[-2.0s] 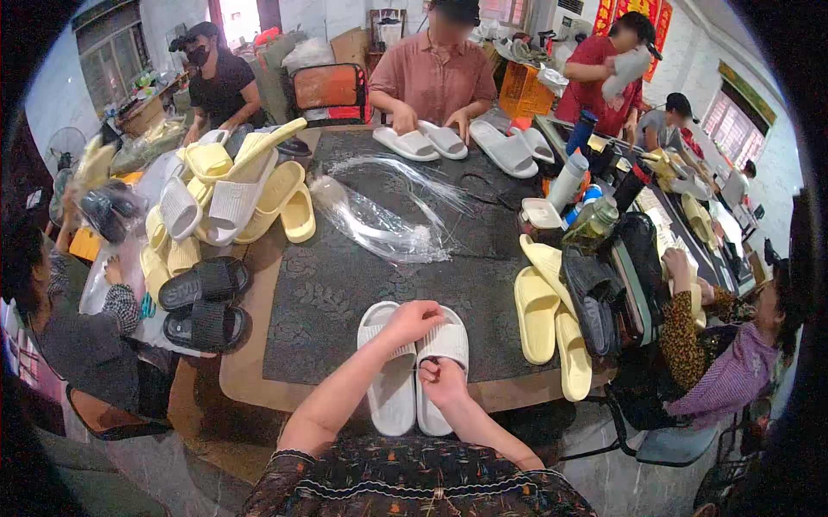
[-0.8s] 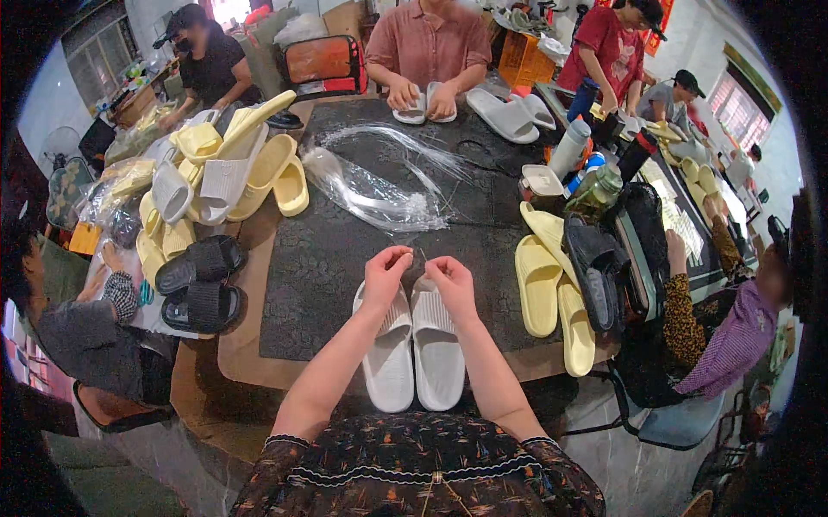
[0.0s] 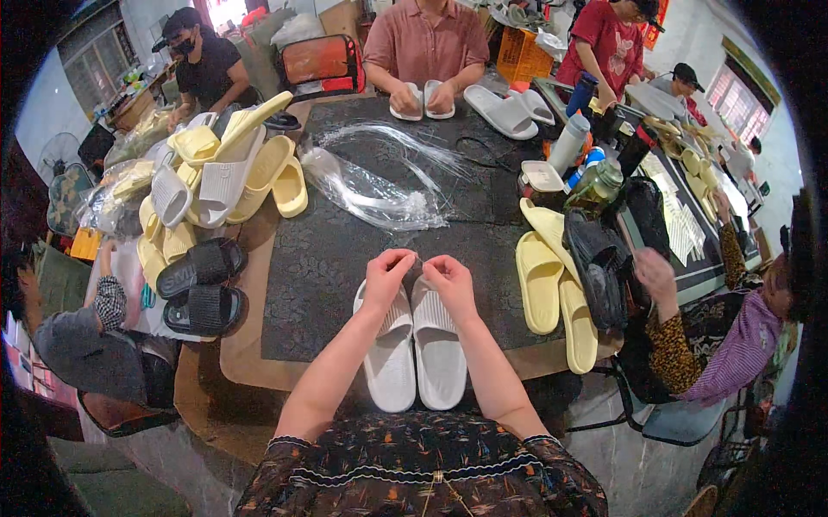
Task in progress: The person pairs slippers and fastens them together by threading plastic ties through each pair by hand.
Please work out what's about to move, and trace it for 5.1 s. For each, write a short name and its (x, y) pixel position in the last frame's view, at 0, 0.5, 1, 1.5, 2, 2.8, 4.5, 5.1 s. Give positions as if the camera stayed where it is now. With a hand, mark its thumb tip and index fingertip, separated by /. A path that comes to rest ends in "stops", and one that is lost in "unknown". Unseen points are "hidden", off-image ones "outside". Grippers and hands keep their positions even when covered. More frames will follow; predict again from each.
pair of light grey slippers: (417, 346) (417, 346) (417, 346) (417, 346) (417, 346) (417, 346) (385, 323) (478, 303)
pair of black slippers: (203, 287) (203, 287) (203, 287) (203, 287) (203, 287) (203, 287) (209, 285) (304, 331)
left hand: (411, 258)/(414, 254) (415, 264)/(416, 265) (419, 269)/(418, 272) (417, 266)/(417, 267) (419, 271)/(418, 272) (418, 270)/(419, 271) (200, 287)/(194, 271) (295, 324)/(294, 314)
right hand: (426, 267)/(426, 266) (426, 268)/(426, 269) (426, 271)/(427, 272) (427, 269)/(427, 269) (425, 271)/(425, 274) (425, 270)/(426, 271) (404, 338)/(422, 316) (481, 328)/(493, 321)

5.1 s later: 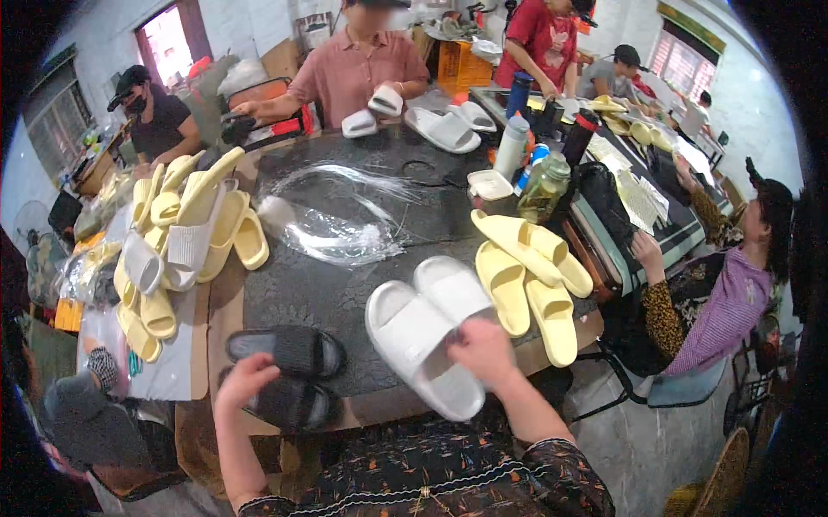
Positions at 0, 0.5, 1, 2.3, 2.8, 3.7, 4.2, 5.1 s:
pair of light grey slippers: (432, 323) (552, 261) (652, 222) (652, 222) (652, 222) (652, 222) (652, 222) hidden
pair of black slippers: (286, 375) (345, 347) (350, 353) (369, 361) (368, 366) (389, 371) stops
left hand: (276, 369)/(274, 359) (348, 353)/(329, 330) (334, 368)/(317, 331) (359, 367)/(338, 349) (351, 305)/(337, 305) (372, 301)/(372, 300) (368, 305)/(367, 303) outside
right hand: (452, 343)/(464, 335) (554, 265)/(570, 254) (468, 278)/(473, 263) (566, 280)/(564, 279) (424, 384)/(428, 365) (395, 308)/(400, 301) (377, 299)/(378, 296) (379, 294)/(381, 296)

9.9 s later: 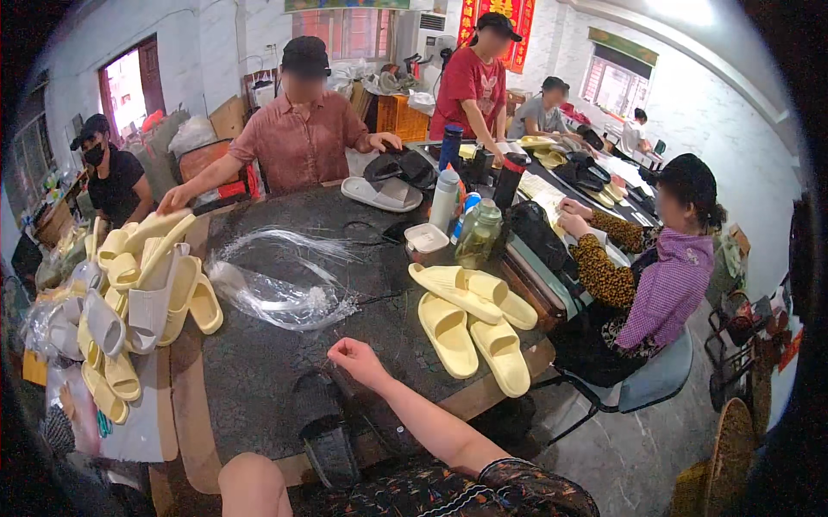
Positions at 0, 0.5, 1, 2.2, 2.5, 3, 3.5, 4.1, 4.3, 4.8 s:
thin clear plastic tie: (329, 357) (330, 356) (329, 357) (333, 352) (343, 349) (329, 354) (327, 354) (336, 353) (329, 362) (328, 355)
right hand: (330, 352)/(332, 355) (331, 352)/(333, 354) (331, 352)/(333, 354) (339, 341)/(339, 343) (351, 334)/(350, 337) (333, 351)/(331, 344) (329, 360)/(326, 350) (335, 350)/(338, 337) (329, 357)/(330, 347) (329, 355)/(331, 344)

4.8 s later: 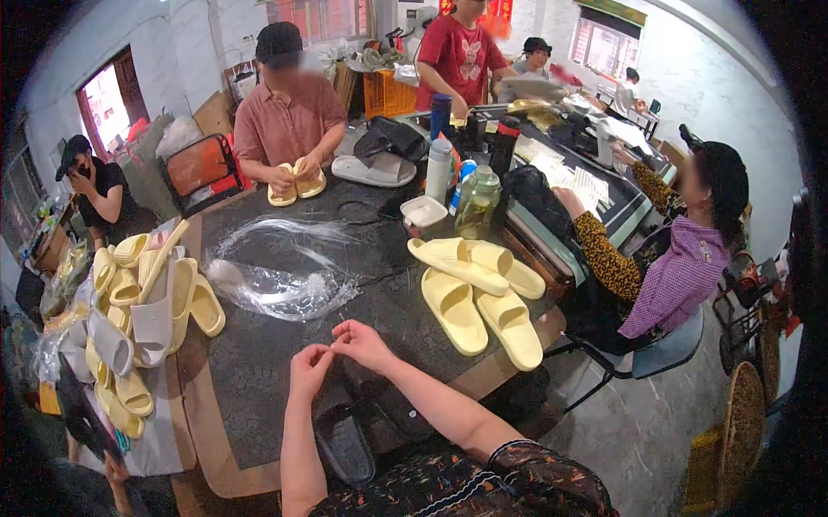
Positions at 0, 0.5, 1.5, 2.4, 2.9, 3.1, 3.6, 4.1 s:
pair of black slippers: (365, 411) (365, 411) (365, 411) (365, 411) (358, 397) (352, 399) (351, 397) (362, 396)
pair of black slippers: (85, 414) (85, 414) (85, 414) (85, 414) (85, 414) (85, 414) (199, 413) (250, 429)
left hand: (330, 353)/(331, 353) (325, 352)/(325, 354) (330, 350)/(330, 347) (315, 348)/(316, 351) (282, 366)/(264, 347) (194, 413)/(172, 405) (201, 422)/(191, 413) (234, 435)/(212, 408)
right hand: (333, 345)/(334, 333) (335, 346)/(334, 342) (337, 343)/(337, 343) (388, 347)/(376, 349) (349, 401)/(373, 392) (352, 407)/(375, 397) (348, 410)/(372, 390) (357, 403)/(376, 394)

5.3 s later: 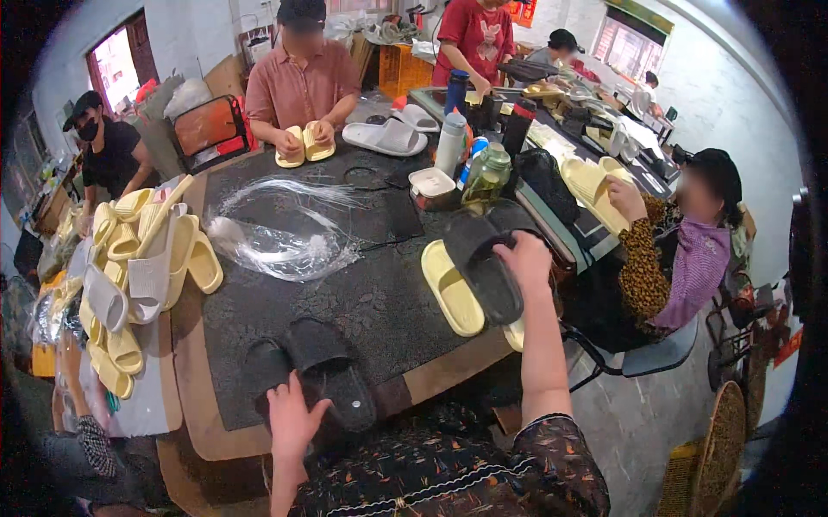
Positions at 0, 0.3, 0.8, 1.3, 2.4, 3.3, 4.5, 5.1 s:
pair of black slippers: (310, 377) (316, 378) (350, 359) (354, 368) (358, 383) (358, 383) (358, 383) (356, 375)
thin clear plastic tie: hidden hidden hidden hidden (315, 320) (324, 310) (335, 306) (335, 318)
left hand: (320, 406)/(284, 376) (335, 408)/(300, 374) (370, 402)/(338, 358) (326, 348)/(320, 329) (299, 306)/(306, 311) (320, 312)/(319, 312) (326, 310)/(326, 305) (333, 317)/(328, 315)
right hand: (500, 246)/(515, 241) (580, 271)/(578, 261) (382, 357)/(382, 326) (383, 351)/(380, 329) (324, 320)/(331, 317) (331, 309)/(332, 305) (341, 299)/(340, 293) (377, 364)/(364, 357)

